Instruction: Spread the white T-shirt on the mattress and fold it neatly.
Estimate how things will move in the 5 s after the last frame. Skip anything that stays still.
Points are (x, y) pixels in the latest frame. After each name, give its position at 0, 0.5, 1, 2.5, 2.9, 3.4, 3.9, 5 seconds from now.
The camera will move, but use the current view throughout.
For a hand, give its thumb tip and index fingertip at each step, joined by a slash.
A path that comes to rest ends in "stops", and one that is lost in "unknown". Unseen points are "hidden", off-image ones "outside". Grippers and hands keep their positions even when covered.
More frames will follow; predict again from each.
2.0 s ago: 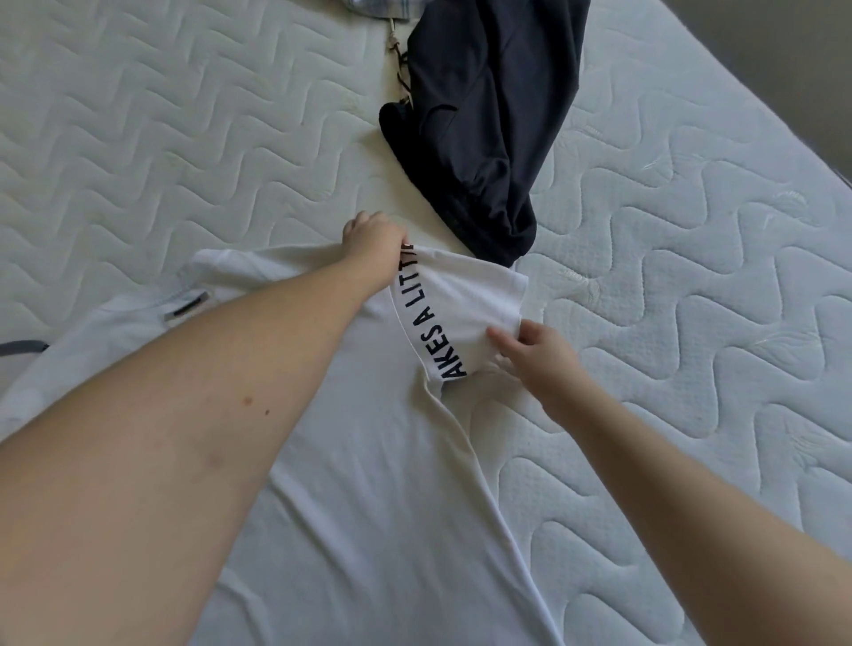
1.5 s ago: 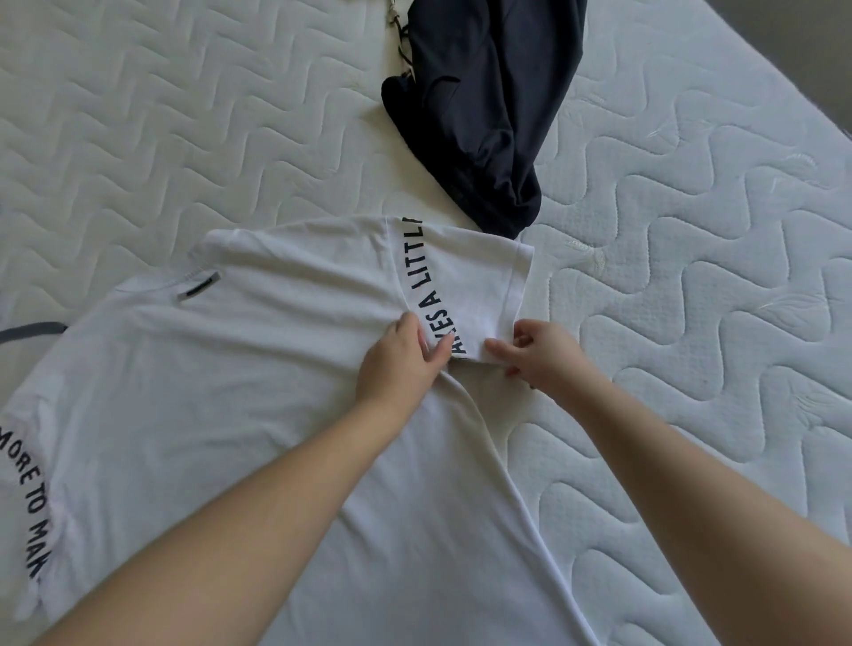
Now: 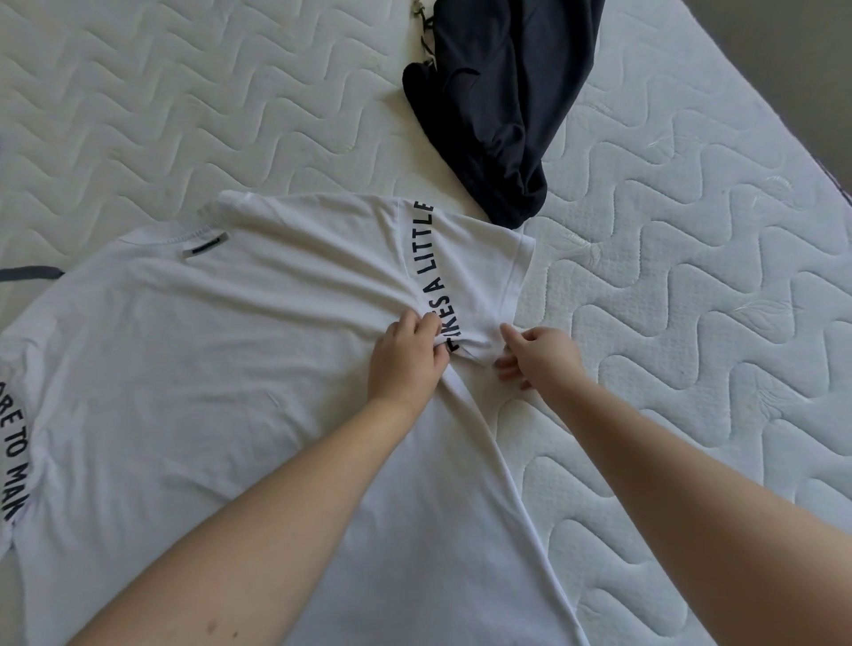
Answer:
white T-shirt with black lettering: (253, 433) (253, 420) (259, 409) (250, 461) (279, 432) (272, 417) (264, 407) (274, 393)
left hand: (433, 345)/(431, 333) (440, 348)/(455, 329) (460, 364)/(476, 343) (280, 282)/(299, 288) (237, 257)/(233, 241) (269, 195)/(241, 202) (263, 184)/(254, 178) (315, 168)/(316, 173)
right hand: (502, 326)/(504, 353) (487, 335)/(500, 342) (506, 234)/(518, 239) (337, 292)/(328, 309) (531, 222)/(520, 231) (498, 224)/(500, 227) (524, 228)/(515, 224) (524, 223)/(516, 225)

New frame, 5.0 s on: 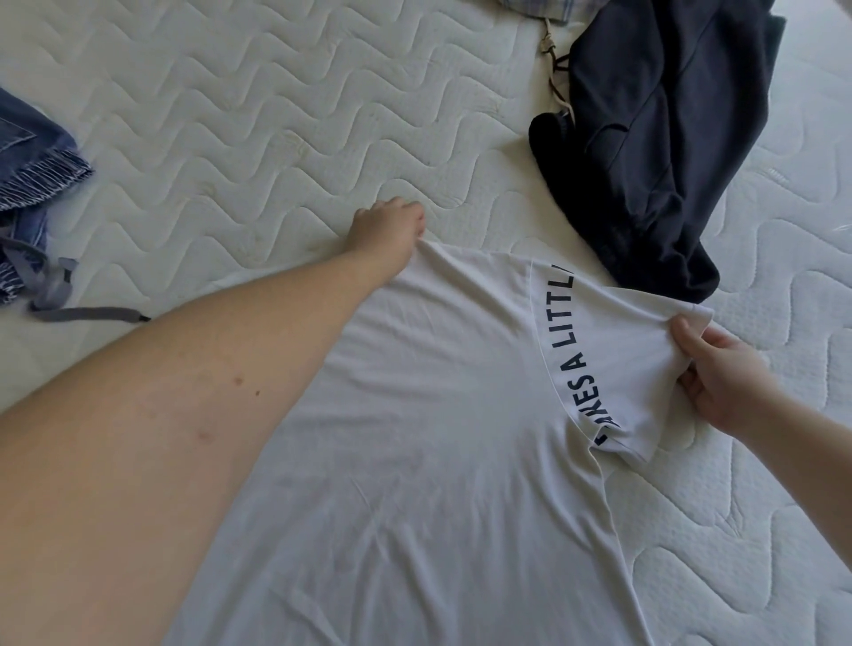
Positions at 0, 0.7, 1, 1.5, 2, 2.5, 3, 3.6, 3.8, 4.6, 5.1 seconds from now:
white T-shirt with black lettering: (353, 486) (395, 507) (387, 546) (324, 499) (328, 579) (355, 566) (335, 575) (314, 578) (315, 571) (335, 565) (345, 549)
left hand: (421, 223)/(419, 227) (519, 264)/(527, 241) (527, 372)/(533, 315) (561, 425)/(562, 367) (461, 384)/(497, 387) (351, 346)/(396, 384) (337, 382)/(357, 356) (263, 412)/(280, 396) (275, 419)/(269, 395) (433, 277)/(409, 255) (422, 254)/(413, 240)
right hand: (675, 316)/(665, 316) (674, 318)/(664, 317) (673, 316)/(663, 321) (639, 349)/(647, 355) (579, 397)/(582, 418) (403, 502)/(396, 436) (463, 520)/(465, 446) (451, 555)/(435, 485) (401, 559)/(427, 489) (439, 433)/(457, 425) (457, 421)/(463, 439)

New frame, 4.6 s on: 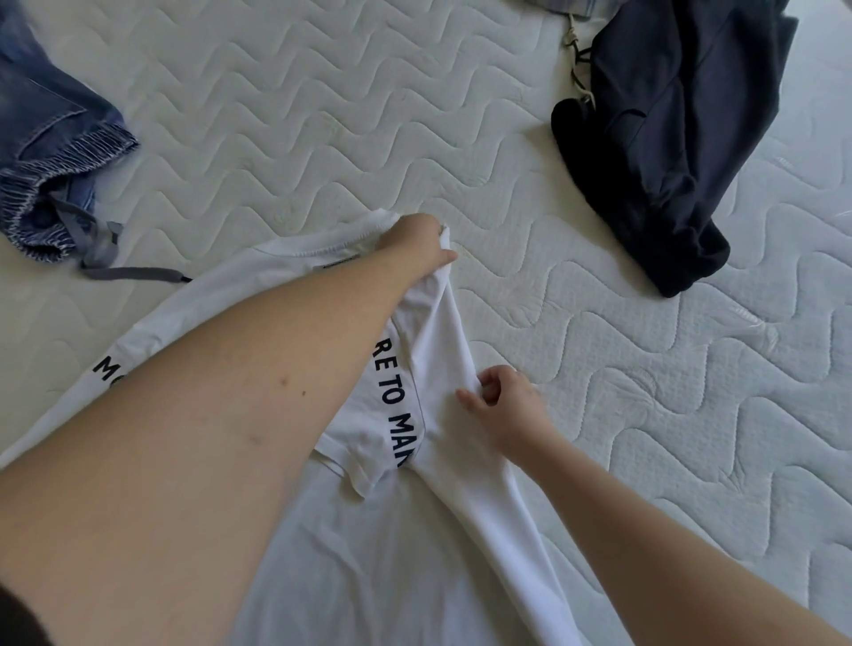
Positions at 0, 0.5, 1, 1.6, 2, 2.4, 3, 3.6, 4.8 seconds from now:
white T-shirt with black lettering: (359, 506) (369, 493) (341, 497) (324, 522) (331, 549) (314, 565) (324, 576) (327, 595) (339, 574)
left hand: (458, 249)/(434, 229) (447, 228)/(439, 216) (392, 316)/(362, 289) (425, 462)/(407, 479) (523, 574)/(519, 563) outside outside outside (327, 436)/(271, 407)
right hand: (459, 390)/(476, 385) (476, 382)/(481, 398) (479, 377)/(475, 403) (492, 457)/(508, 429) outside outside outside outside outside/(467, 594)

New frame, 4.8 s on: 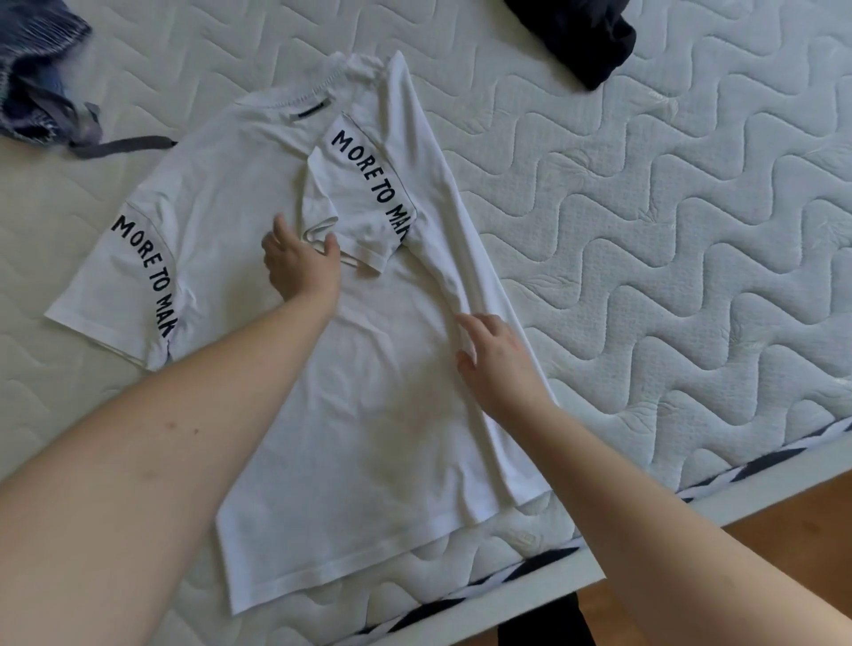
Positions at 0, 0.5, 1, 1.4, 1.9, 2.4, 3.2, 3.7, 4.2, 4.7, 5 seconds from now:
white T-shirt with black lettering: (362, 326) (342, 319) (345, 315) (345, 315) (344, 319) (343, 295) (339, 287) (345, 304) (349, 313) (358, 320) (366, 321)
left hand: (332, 237)/(281, 222) (253, 157)/(260, 176) (328, 216)/(328, 215) (318, 195)/(318, 200) (344, 140)/(333, 125) (419, 81)/(391, 85) (372, 86)/(359, 64) (354, 207)/(333, 221) (319, 264)/(329, 263) (368, 237)/(361, 250) (351, 282)/(350, 268)
right hand: (464, 351)/(460, 313) (426, 329)/(448, 274) (452, 291)/(459, 256) (467, 265)/(466, 247) (445, 191)/(450, 170) (441, 189)/(445, 177) (451, 196)/(451, 170) (455, 192)/(451, 165) (435, 297)/(424, 252) (461, 363)/(452, 317) (466, 372)/(454, 324)

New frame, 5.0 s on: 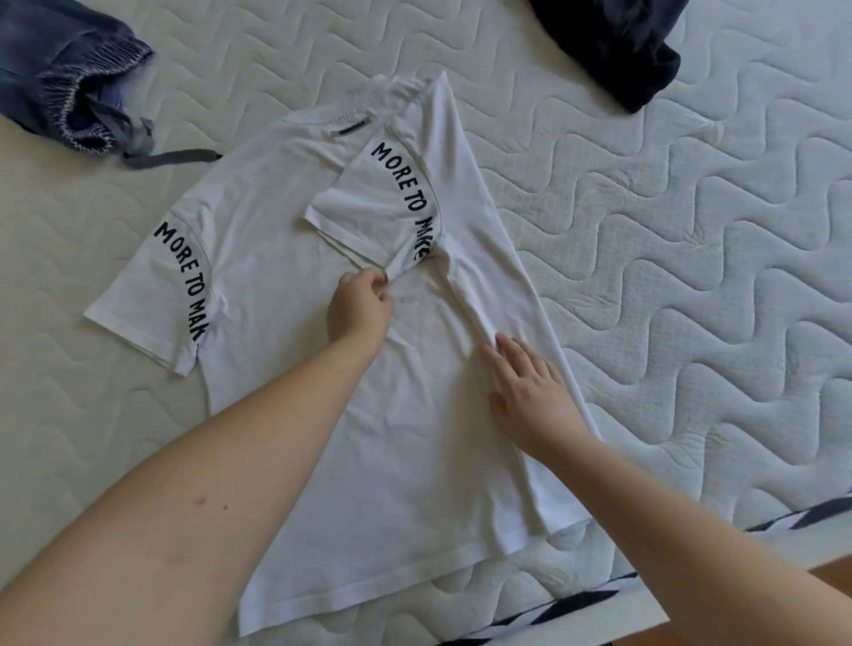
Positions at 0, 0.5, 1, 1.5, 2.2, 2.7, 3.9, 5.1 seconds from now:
white T-shirt with black lettering: (395, 333) (377, 320) (384, 332) (384, 334) (367, 337) (345, 334) (341, 330) (375, 305)
left hand: (382, 293)/(381, 280) (473, 277)/(465, 288) (483, 340)/(475, 344) (529, 474)/(517, 460) (451, 484)/(456, 491) (191, 407)/(191, 396) (102, 282)/(91, 281) (234, 180)/(258, 150)
right hand: (497, 391)/(486, 340) (540, 507)/(534, 442) (560, 548)/(555, 535) (570, 551)/(573, 551) (503, 453)/(490, 443) (312, 399)/(296, 351) (239, 322)/(254, 275) (342, 198)/(347, 206)

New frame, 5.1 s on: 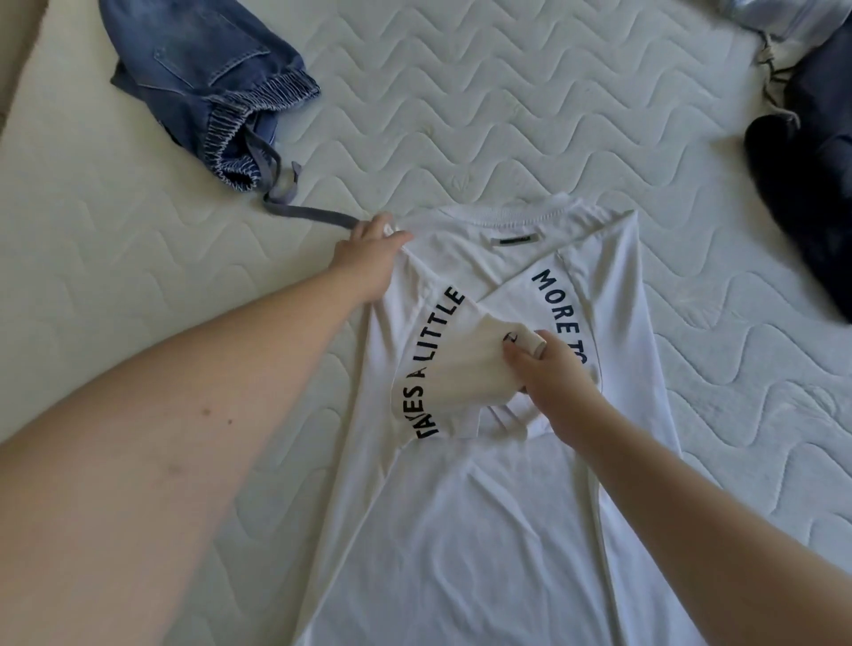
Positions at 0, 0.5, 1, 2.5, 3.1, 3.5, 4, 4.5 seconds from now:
white T-shirt with black lettering: (499, 459) (519, 454) (522, 449) (529, 483) (530, 496) (519, 536) (539, 594) (548, 582)
left hand: (377, 264)/(408, 235) (426, 255)/(405, 232) (407, 221)/(402, 224) (396, 510)/(380, 465) outside/(369, 622) outside outside outside
right hand: (505, 341)/(505, 348) (567, 335)/(558, 341) (574, 368)/(566, 370) (552, 435)/(547, 435) (393, 559)/(400, 552) outside outside outside

